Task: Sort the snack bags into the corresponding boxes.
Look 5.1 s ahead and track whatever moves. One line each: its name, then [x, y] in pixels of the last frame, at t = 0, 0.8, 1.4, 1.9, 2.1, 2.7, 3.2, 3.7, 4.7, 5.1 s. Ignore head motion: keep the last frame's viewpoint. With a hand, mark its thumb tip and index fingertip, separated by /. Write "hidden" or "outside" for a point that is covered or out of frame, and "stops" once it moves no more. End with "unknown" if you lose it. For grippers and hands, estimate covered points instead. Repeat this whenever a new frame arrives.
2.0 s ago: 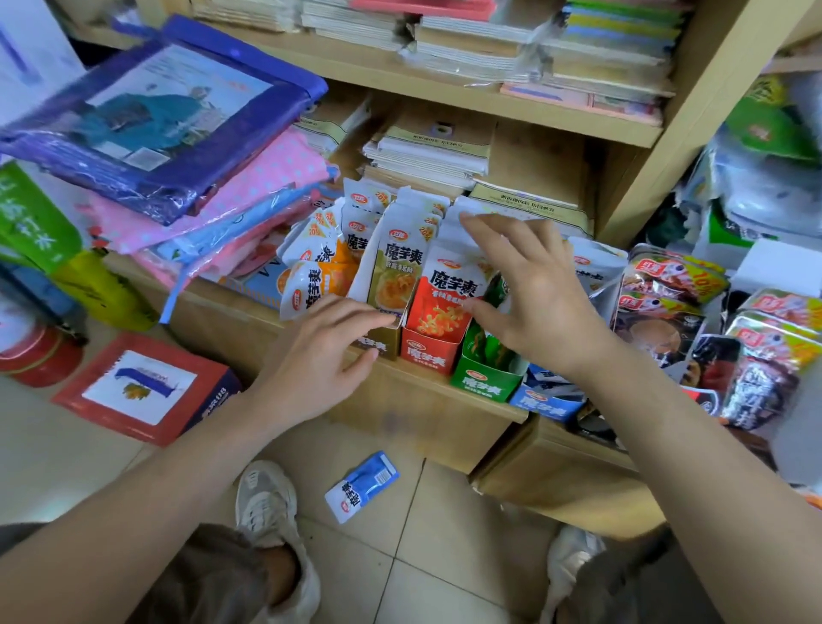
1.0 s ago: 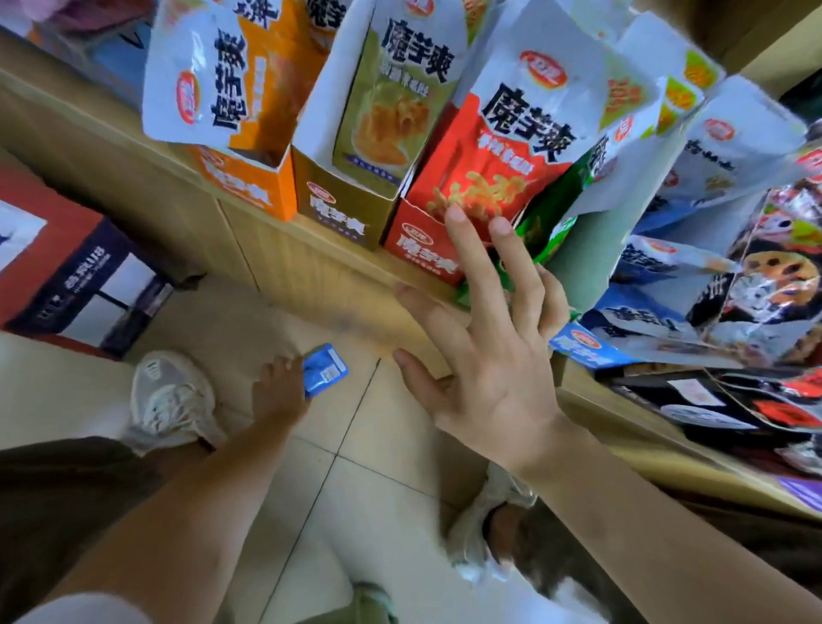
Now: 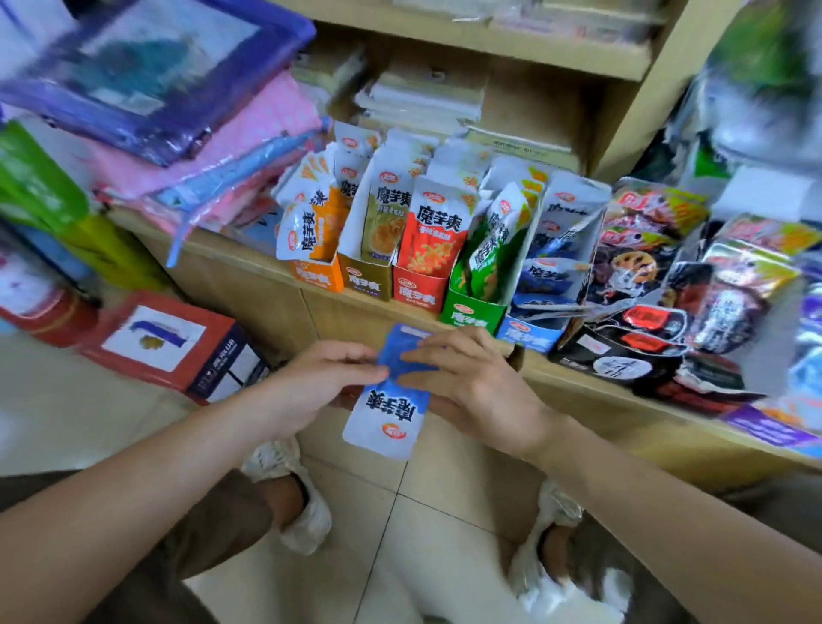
blue konjac snack bag: [392, 392] [658, 195] [564, 235] [564, 235] [564, 235] hidden hidden hidden hidden hidden
olive konjac snack bag: [389, 206] [389, 206] [389, 206] [389, 206] [389, 206] [389, 206] [389, 206] [389, 206] [389, 206] [370, 243]
left hand: [385, 376]/[390, 381] [492, 301]/[502, 255] [529, 329]/[525, 263] [466, 287]/[460, 238] [459, 281]/[454, 217] [503, 228]/[512, 186] [479, 258]/[487, 254] [482, 243]/[482, 237] [381, 227]/[366, 230] [355, 218]/[345, 210]
right hand: [416, 393]/[401, 372] [662, 203]/[661, 215] [619, 213]/[653, 161] [536, 324]/[531, 307] [532, 323]/[527, 304] [551, 266]/[555, 207] [545, 247]/[526, 179] [538, 261]/[516, 234] [421, 229]/[432, 201] [393, 235]/[392, 204]

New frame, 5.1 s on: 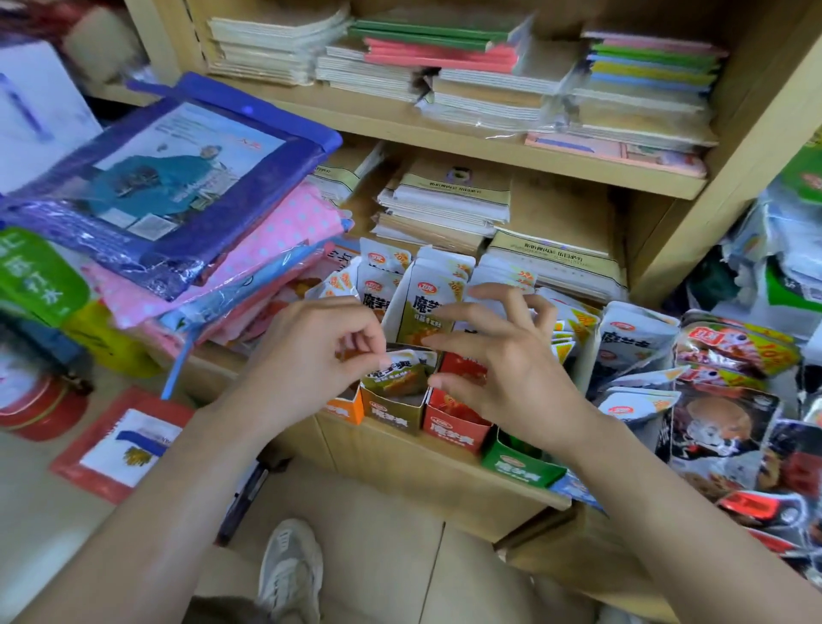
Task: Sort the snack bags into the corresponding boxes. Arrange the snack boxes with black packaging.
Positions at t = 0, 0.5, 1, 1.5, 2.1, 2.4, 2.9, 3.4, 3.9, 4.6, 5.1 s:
olive konjac snack bag: [398, 373] [395, 385] [401, 341] stops
black lotus root snack bags: hidden hidden hidden hidden outside outside outside [809, 445] outside outside outside
black lotus root snack bag: hidden hidden hidden hidden [719, 486] [679, 445] [713, 474] [710, 476] [706, 478] hidden hidden
left hand: [387, 363]/[377, 359] [364, 384]/[379, 384] [392, 340]/[400, 309] [569, 460]/[588, 446] [788, 530]/[811, 496] [732, 430]/[726, 413] [777, 521]/[803, 512] [787, 357]/[780, 365] outside outside outside
right hand: [431, 381]/[428, 342] [440, 305]/[448, 308] [514, 346]/[497, 331] [658, 520]/[637, 507] outside outside outside outside outside outside outside

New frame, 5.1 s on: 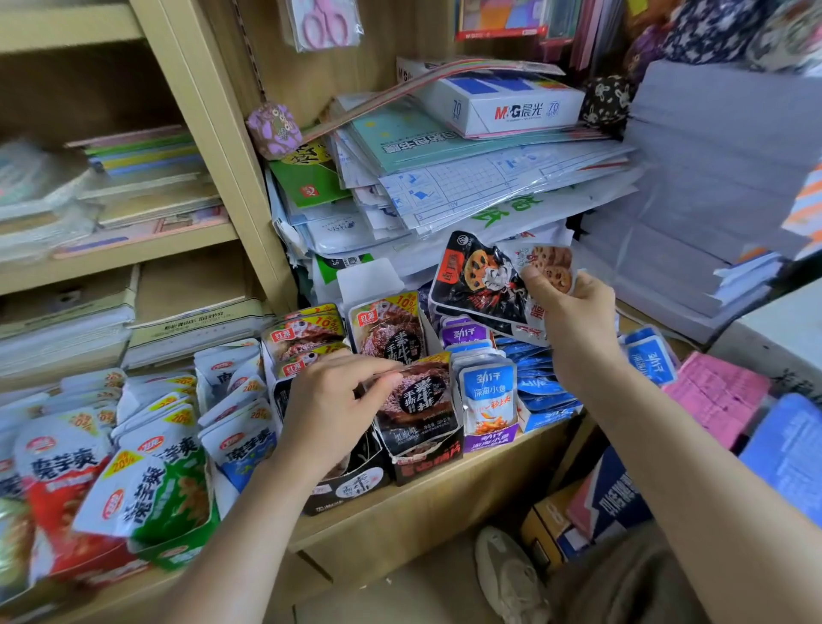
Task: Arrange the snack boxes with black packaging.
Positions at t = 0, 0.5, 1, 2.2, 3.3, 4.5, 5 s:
black lotus root snack bags: [501, 283] [502, 283] [422, 372] [394, 404] [403, 392] stops
bunch of brown vegetarian steak bags: [414, 401] [302, 305] [246, 317] [233, 324] [203, 322] [222, 337] [187, 332]
black lotus root snack bag: hidden [323, 425] [323, 425] [323, 425] [301, 430] [373, 416] [322, 422]
left hand: [395, 374]/[399, 360] [247, 308]/[252, 332] [190, 328]/[199, 345] [181, 327]/[181, 339] [145, 316]/[148, 322] [169, 324]/[165, 327] [126, 324]/[130, 331]
right hand: [527, 263]/[529, 271] [531, 262]/[529, 268] [443, 338]/[448, 342] [398, 391]/[386, 351] [316, 444]/[331, 411] [412, 394]/[394, 312] [321, 423]/[303, 370]

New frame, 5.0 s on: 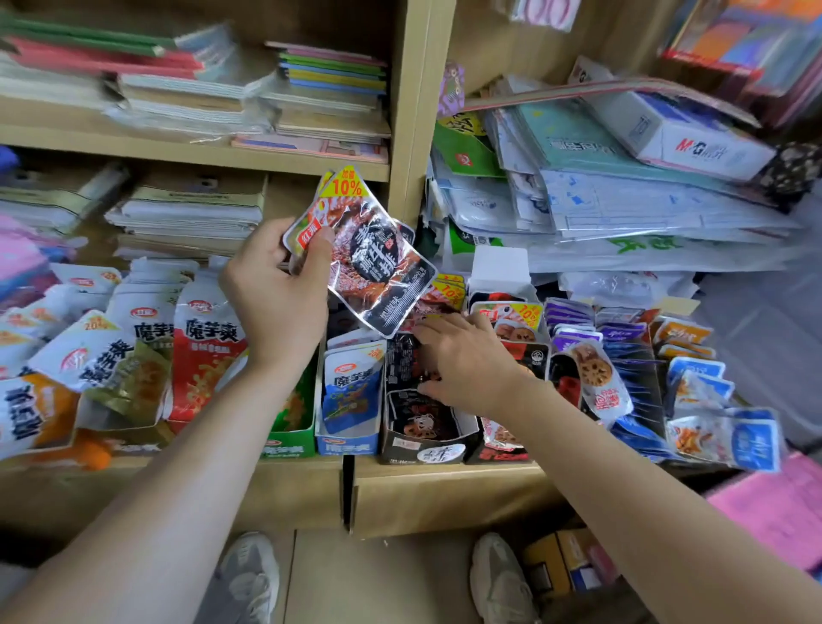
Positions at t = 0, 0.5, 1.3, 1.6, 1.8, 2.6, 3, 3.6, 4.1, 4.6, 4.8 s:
bunch of brown vegetarian steak bags: [363, 253] [348, 246] [400, 272] [384, 268] [366, 273] [367, 257] [394, 280] [362, 268] stops
black snack bag with barcode: [408, 358] [448, 292] [565, 332] [576, 333] stops
black lotus root snack bag: [421, 416] [421, 416] [421, 416] [421, 416] [415, 401] [456, 319] [579, 328] [586, 371] stops
black lotus root snack bag: hidden hidden hidden hidden hidden [418, 403] [418, 403] [418, 403] [407, 406] [416, 402] [424, 348]
left hand: [319, 227]/[314, 235] [309, 224]/[304, 226] [362, 242]/[359, 249] [346, 240]/[341, 245] [327, 249]/[323, 253] [328, 234]/[320, 235] [359, 254]/[354, 260] [322, 244]/[319, 250] [314, 243]/[308, 243] stops
right hand: [418, 380]/[415, 325] [461, 303]/[480, 304] [596, 339]/[607, 311] [431, 401]/[432, 357] [408, 418]/[389, 353] [508, 289]/[505, 289] [631, 321]/[630, 316] [420, 392]/[412, 350] [418, 423]/[389, 363] [422, 381]/[414, 357] [440, 365]/[448, 349]

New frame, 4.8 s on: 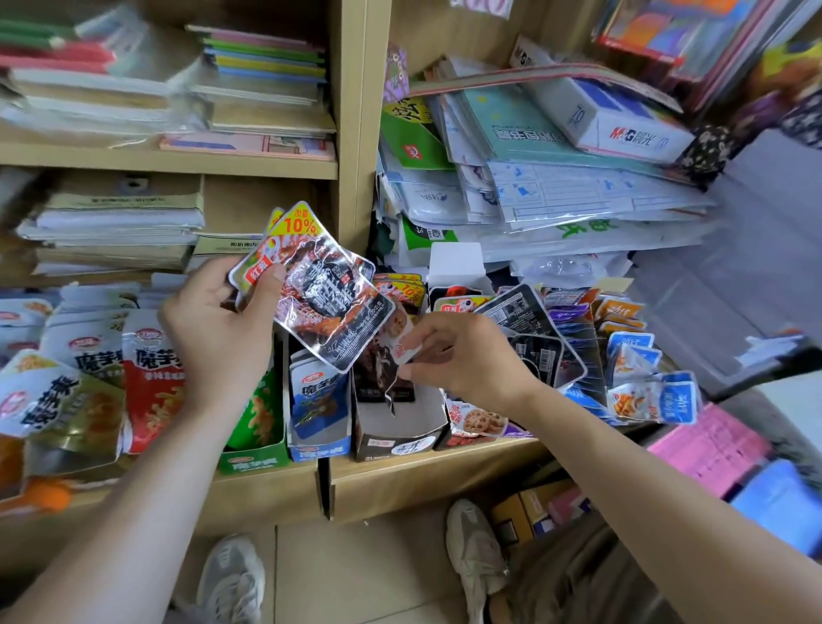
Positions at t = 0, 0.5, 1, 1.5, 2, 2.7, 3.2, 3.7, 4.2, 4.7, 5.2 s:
bunch of brown vegetarian steak bags: [317, 286] [343, 288] [386, 370] [382, 358] stops
black lotus root snack bag: [388, 354] [526, 300] [522, 318] [556, 346] [506, 388] hidden hidden hidden hidden hidden hidden
brown vegetarian steak bag: [457, 305] [457, 305] [457, 305] [457, 305] [457, 305] [457, 305] [457, 305] [468, 307] [577, 264] [466, 241] [411, 286]
bunch of black snack bags: hidden hidden hidden hidden hidden [483, 348] [463, 344] [446, 348] [451, 350] [483, 356] [475, 374]
left hand: [272, 264]/[266, 260] [297, 268]/[288, 262] [375, 327]/[370, 307] [517, 359]/[495, 294] [501, 393]/[518, 314] [513, 401]/[454, 296] [478, 383]/[474, 329] [453, 388]/[446, 338] [460, 390]/[455, 339] [495, 422]/[491, 339] [472, 442]/[468, 374]
right hand: [404, 370]/[411, 353] [581, 292]/[568, 281] [540, 309]/[558, 272] [566, 336]/[585, 299] [540, 372]/[614, 306] [512, 409]/[482, 370] [515, 355]/[505, 325] [483, 313]/[493, 310] [642, 264]/[645, 266] [532, 243]/[515, 250] [453, 256]/[485, 284]

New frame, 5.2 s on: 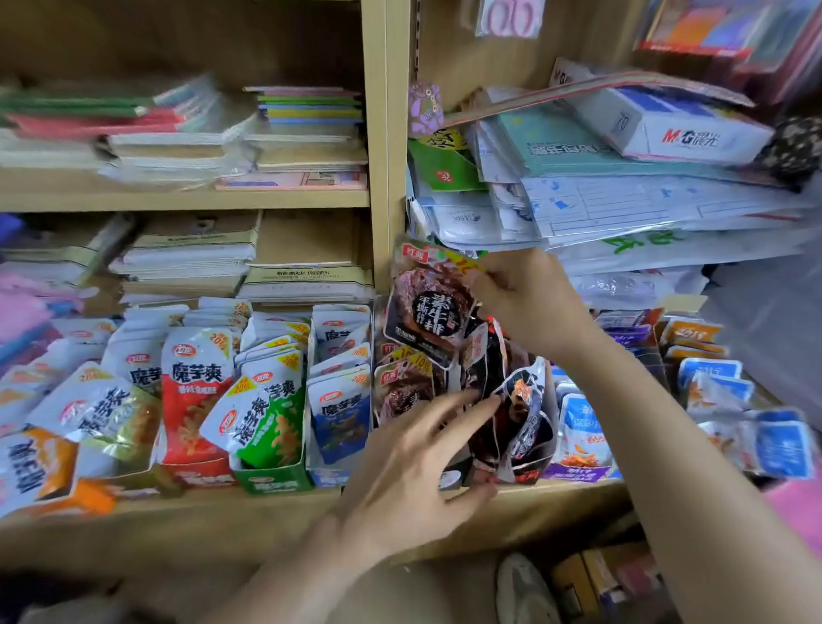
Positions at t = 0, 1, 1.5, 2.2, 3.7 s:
brown vegetarian steak bag: [430, 302] [434, 392] [426, 430] stops
bunch of black snack bags: [501, 399] [506, 407] [522, 398] [483, 350] [433, 319]
left hand: [498, 477]/[492, 399] [444, 406]/[442, 358] [548, 439]/[507, 336] [470, 335]/[462, 313] [419, 316]/[407, 288]
right hand: [474, 270]/[508, 299] [506, 475]/[491, 414] [530, 403]/[538, 343] [562, 366]/[554, 341] [539, 340]/[541, 306]

